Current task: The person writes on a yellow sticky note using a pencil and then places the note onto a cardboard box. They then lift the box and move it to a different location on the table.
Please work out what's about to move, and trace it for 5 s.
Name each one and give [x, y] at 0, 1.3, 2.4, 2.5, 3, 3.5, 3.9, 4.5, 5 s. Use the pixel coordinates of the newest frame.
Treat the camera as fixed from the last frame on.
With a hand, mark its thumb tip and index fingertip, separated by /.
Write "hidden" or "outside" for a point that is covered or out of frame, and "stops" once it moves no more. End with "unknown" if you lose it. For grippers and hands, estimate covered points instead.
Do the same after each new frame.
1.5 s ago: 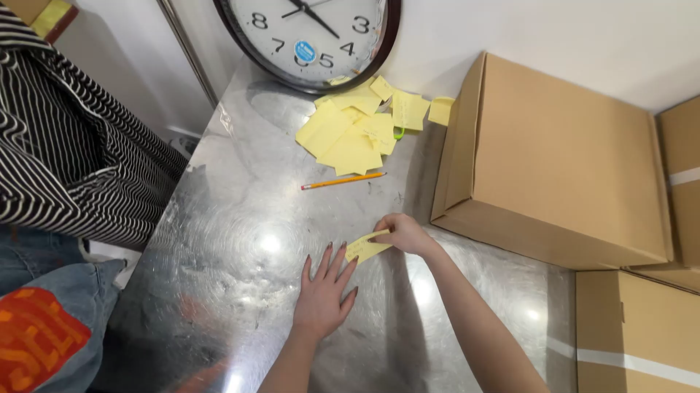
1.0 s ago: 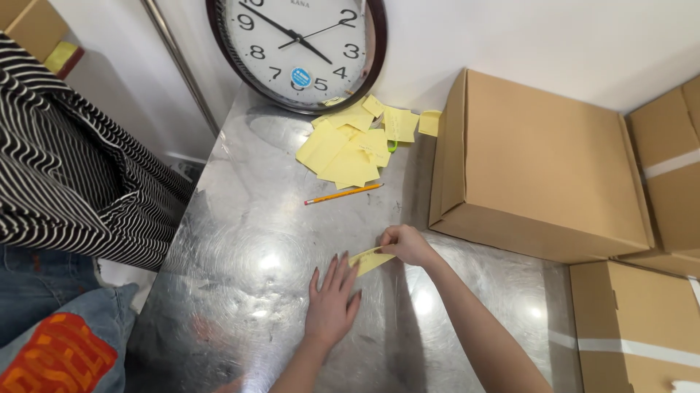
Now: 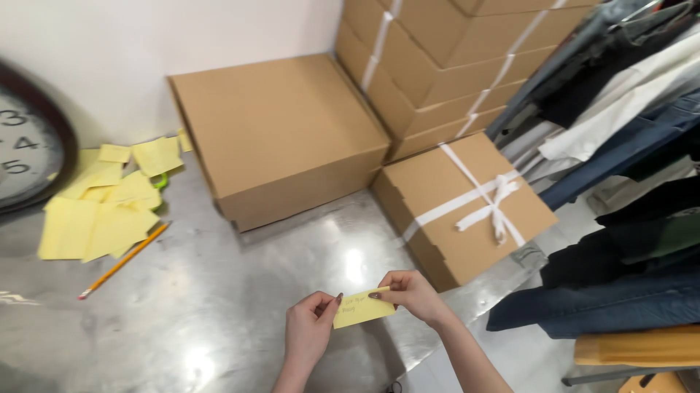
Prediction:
yellow sticky note with handwriting: [363, 308] [482, 199] [466, 182] stops
left hand: [339, 299]/[337, 317] [454, 208]/[450, 210] [462, 206]/[446, 190] [463, 207]/[445, 190] [463, 207]/[442, 191] [455, 210]/[441, 195] [454, 209]/[439, 194] stops
right hand: [373, 296]/[381, 298] [478, 201]/[475, 198] [452, 186]/[458, 187] [454, 185]/[459, 187] [459, 183]/[460, 170] [466, 196]/[456, 180] [455, 201]/[444, 184] [452, 201]/[441, 183] [467, 191]/[458, 177]

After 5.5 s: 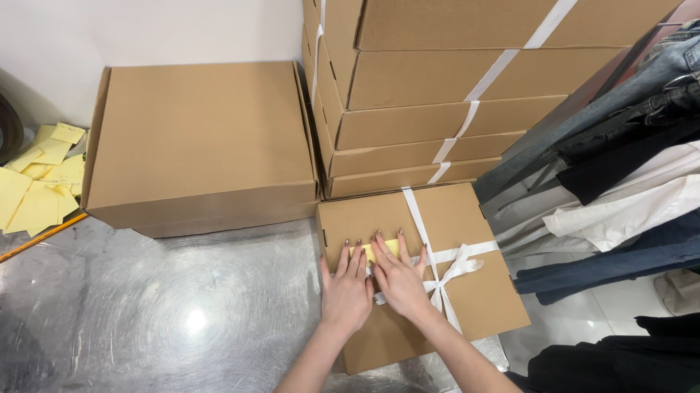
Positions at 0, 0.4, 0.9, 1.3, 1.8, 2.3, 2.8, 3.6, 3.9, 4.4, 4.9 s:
left hand: [370, 279]/[365, 253] [368, 278]/[358, 253] [367, 282]/[358, 253] [366, 289]/[356, 259] [369, 285]/[358, 256] [392, 176]/[363, 136] outside outside unknown
right hand: [375, 265]/[371, 242] [398, 259]/[399, 236] [379, 264]/[389, 236] [381, 270]/[388, 247] [395, 261]/[402, 241] [611, 142]/[656, 113] outside outside outside outside outside

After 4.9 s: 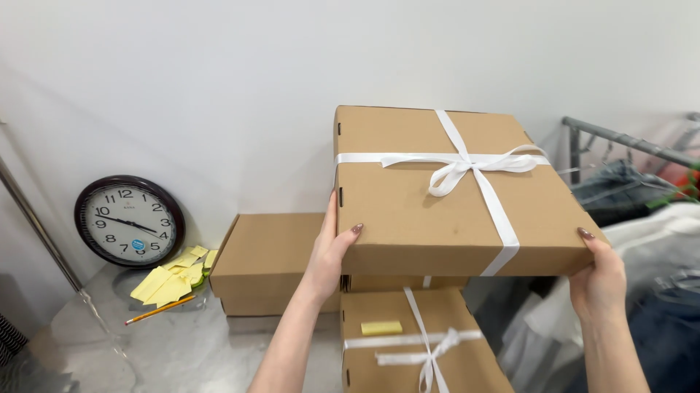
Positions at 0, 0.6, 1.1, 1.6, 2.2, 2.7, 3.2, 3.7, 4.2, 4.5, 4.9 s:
cardboard box with white ribbon bow: [459, 191] [469, 341] outside outside outside outside outside [264, 392] [296, 366] [306, 368] [309, 343]
left hand: [354, 227]/[335, 191] outside/[320, 379] outside outside outside outside outside outside [193, 382]/[184, 363] [194, 369]/[189, 356] [142, 367]/[135, 361]
right hand: [584, 234]/[576, 220] outside outside outside outside outside outside outside outside/[262, 369] [250, 389]/[272, 362] [179, 325]/[178, 317]

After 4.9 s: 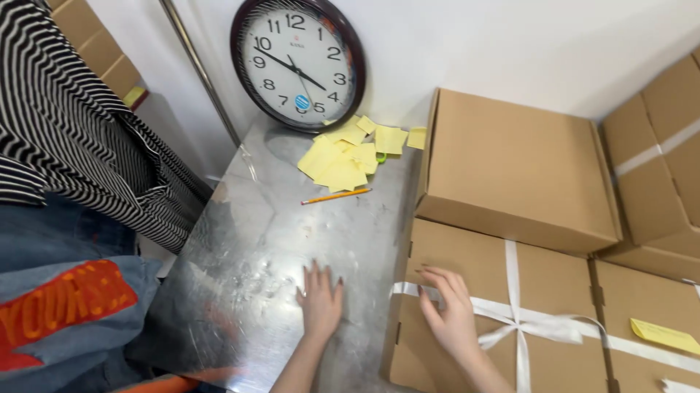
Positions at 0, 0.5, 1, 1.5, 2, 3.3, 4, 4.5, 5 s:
square yellow sticky note: [342, 176] [342, 176] [338, 176] [337, 178] [339, 173] [317, 266] [316, 264] [315, 262] [312, 257]
orange pencil: [337, 195] [337, 195] [337, 195] [337, 195] [337, 195] [337, 195] [337, 195] [328, 195] [346, 225]
left hand: [341, 283]/[328, 268] [300, 262]/[286, 239] [299, 257]/[283, 234] [298, 255]/[282, 232] [297, 254]/[282, 231] [291, 264]/[288, 264] [290, 287]/[291, 265] [290, 286]/[291, 265] [286, 278]/[286, 257]
right hand: [423, 289]/[419, 275] [349, 181]/[353, 172] [339, 167]/[349, 166] [338, 172]/[348, 170] [348, 162]/[351, 168] [313, 241]/[319, 248] [313, 239]/[320, 230] [347, 209]/[349, 212] [308, 230]/[310, 230]

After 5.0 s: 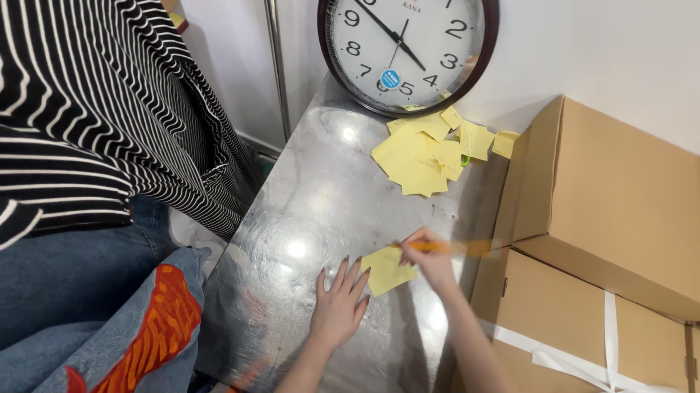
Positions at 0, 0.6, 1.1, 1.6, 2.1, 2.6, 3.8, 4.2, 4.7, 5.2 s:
orange pencil: [448, 248] [421, 254] [413, 263] [409, 264] [412, 262] [415, 263] [422, 270] [425, 266] [420, 264] [416, 264]
right hand: [400, 246]/[405, 247] [384, 237]/[369, 244] [369, 243]/[382, 263] [365, 245]/[385, 264] [368, 245]/[385, 264] [367, 246]/[382, 268] [371, 251]/[373, 252] [376, 248]/[374, 249] [372, 246]/[370, 261] [365, 250]/[383, 268]

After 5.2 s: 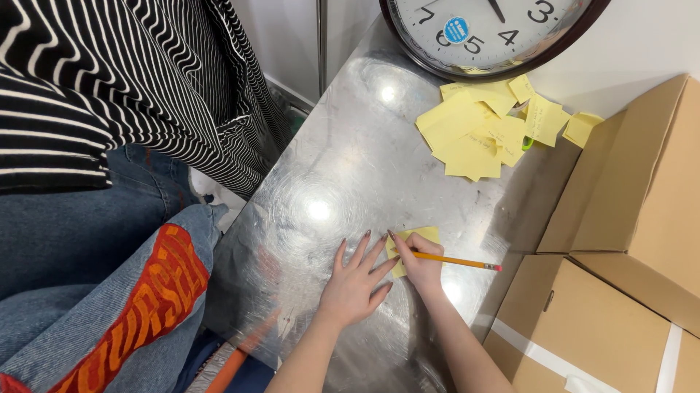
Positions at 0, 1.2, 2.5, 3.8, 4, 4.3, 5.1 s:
right hand: [396, 236]/[413, 259] [396, 235]/[414, 259] [402, 233]/[411, 258] [409, 233]/[414, 259] stops

